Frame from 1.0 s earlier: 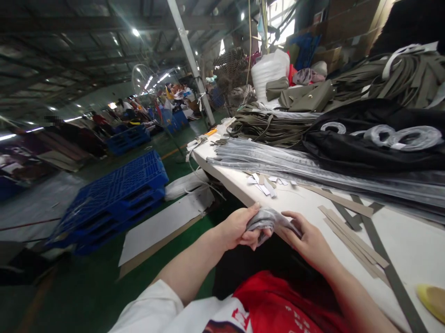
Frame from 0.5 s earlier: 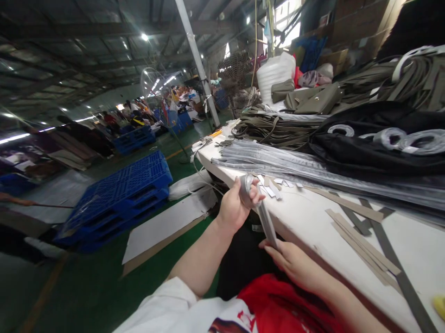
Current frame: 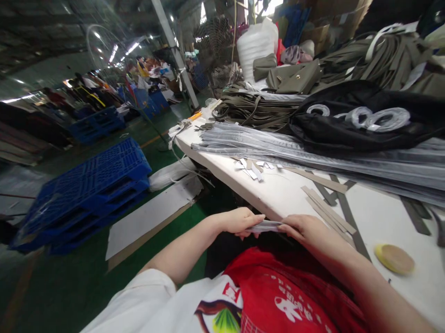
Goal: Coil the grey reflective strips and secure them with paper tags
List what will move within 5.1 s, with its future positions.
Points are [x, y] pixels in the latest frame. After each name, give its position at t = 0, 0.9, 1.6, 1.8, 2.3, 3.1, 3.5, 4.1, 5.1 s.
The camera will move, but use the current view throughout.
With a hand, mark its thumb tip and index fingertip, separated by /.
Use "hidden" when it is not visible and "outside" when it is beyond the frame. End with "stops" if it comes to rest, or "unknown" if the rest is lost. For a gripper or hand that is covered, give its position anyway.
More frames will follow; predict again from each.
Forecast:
grey reflective strip: [266, 226] [284, 269] [269, 269] [272, 270] [270, 269] [269, 265] [269, 267] [271, 266] [270, 263]
paper tag strip: hidden hidden hidden hidden hidden [322, 209] [323, 208] [302, 219] [301, 213]
left hand: [267, 215]/[257, 238] [289, 244]/[297, 241] [278, 253]/[283, 260] [280, 255]/[283, 263] [278, 250]/[281, 258] [276, 249]/[280, 256] stops
right hand: [280, 227]/[282, 235] [281, 256]/[282, 258] [275, 268]/[273, 268] [294, 245]/[290, 247] [329, 180]/[323, 178] [331, 212]/[332, 216] [345, 210]/[344, 209] [312, 226]/[311, 226] [317, 221]/[317, 222]

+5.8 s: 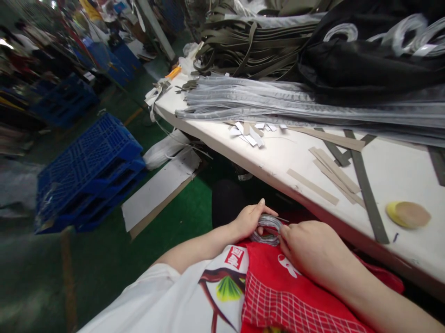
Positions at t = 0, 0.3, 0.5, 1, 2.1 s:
grey reflective strip: [267, 230] [265, 230] [271, 236] [274, 232] [279, 234]
paper tag strip: [282, 221] [279, 231] [282, 232] [283, 221] [283, 225]
left hand: [265, 200]/[277, 219] [265, 200]/[276, 222] [279, 217]/[279, 225] [283, 228]/[282, 226] [287, 230]/[275, 218]
right hand: [285, 235]/[290, 244] [281, 233]/[286, 237] [288, 223]/[288, 232] [275, 212]/[276, 220] [281, 224]/[281, 225]

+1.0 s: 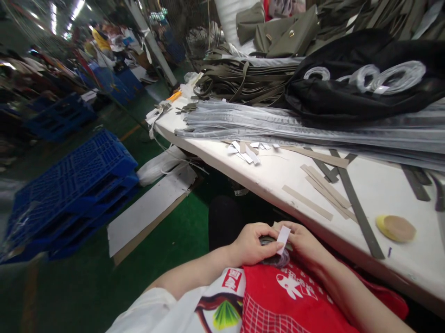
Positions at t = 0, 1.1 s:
left hand: [283, 247]/[282, 244] [287, 248]/[275, 236]
right hand: [274, 229]/[276, 238] [281, 242]/[281, 243]

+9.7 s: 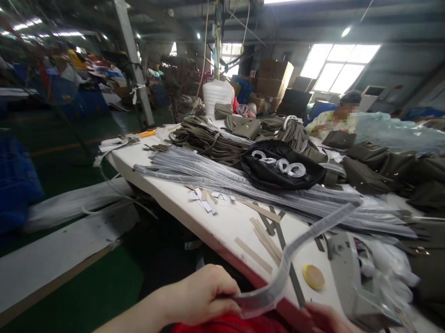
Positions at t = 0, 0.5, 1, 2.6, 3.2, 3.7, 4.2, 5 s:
grey reflective strip: [284, 268] [275, 290] [220, 261] [233, 246] [210, 242] [231, 244] [206, 242] [205, 243]
left hand: [244, 317]/[244, 324] [213, 332]/[228, 300] [219, 240]/[236, 250] [207, 251]/[208, 261] [196, 220]/[212, 219] [216, 246]/[219, 270] [205, 257]/[212, 242] [205, 254]/[205, 251]

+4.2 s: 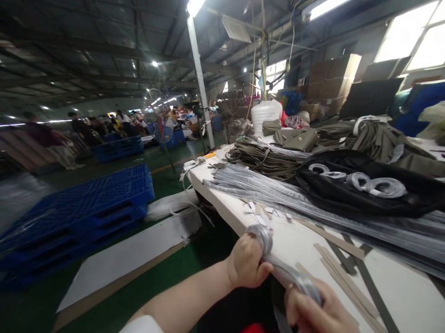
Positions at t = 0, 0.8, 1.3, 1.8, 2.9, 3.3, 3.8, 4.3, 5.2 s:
grey reflective strip: [268, 250] [266, 252] [253, 242] [273, 251] outside outside outside outside outside
paper tag strip: [325, 292] [325, 292] [325, 292] [325, 292] [325, 292] [316, 279] [325, 273] outside outside
left hand: [270, 263]/[272, 253] [269, 260]/[266, 260] [245, 214]/[257, 240] [283, 269]/[271, 262] [313, 329]/outside outside [296, 329]/outside [296, 320]/outside outside
right hand: [292, 274]/[290, 304] [286, 270]/[285, 279] [273, 268]/[268, 255] [288, 286]/[289, 295] outside [330, 299]/[327, 292] [344, 300]/[335, 297] outside [304, 320]/outside

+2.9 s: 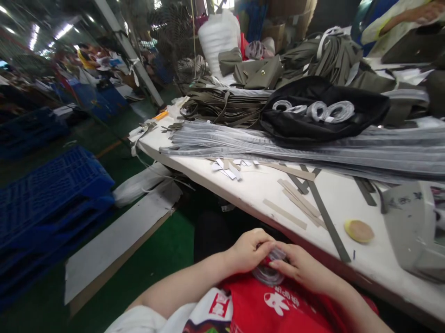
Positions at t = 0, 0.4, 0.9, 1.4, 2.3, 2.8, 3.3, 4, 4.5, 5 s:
grey reflective strip: [270, 266] [263, 276] [259, 273] [258, 270] [257, 276] [251, 275] [258, 276] [258, 252] [279, 243] [294, 243]
paper tag strip: [284, 214] [279, 209] [285, 203] [269, 275] [266, 262] [259, 259] [264, 262] [266, 246] [295, 239] [312, 241]
left hand: [275, 246]/[278, 251] [270, 256]/[266, 261] [263, 250]/[268, 257] [263, 244]/[266, 254] [270, 263]/[264, 266] [261, 258]/[256, 263] [270, 262]/[259, 254] [269, 238]/[270, 237] [292, 235]/[289, 229] [302, 235]/[298, 231]
right hand: [270, 267]/[263, 257] [289, 219]/[286, 214] [298, 217]/[292, 216] [275, 277]/[286, 290] [269, 241]/[271, 265] [262, 251]/[264, 263] [264, 261]/[266, 265] [276, 260]/[266, 239] [298, 260]/[296, 230] outside

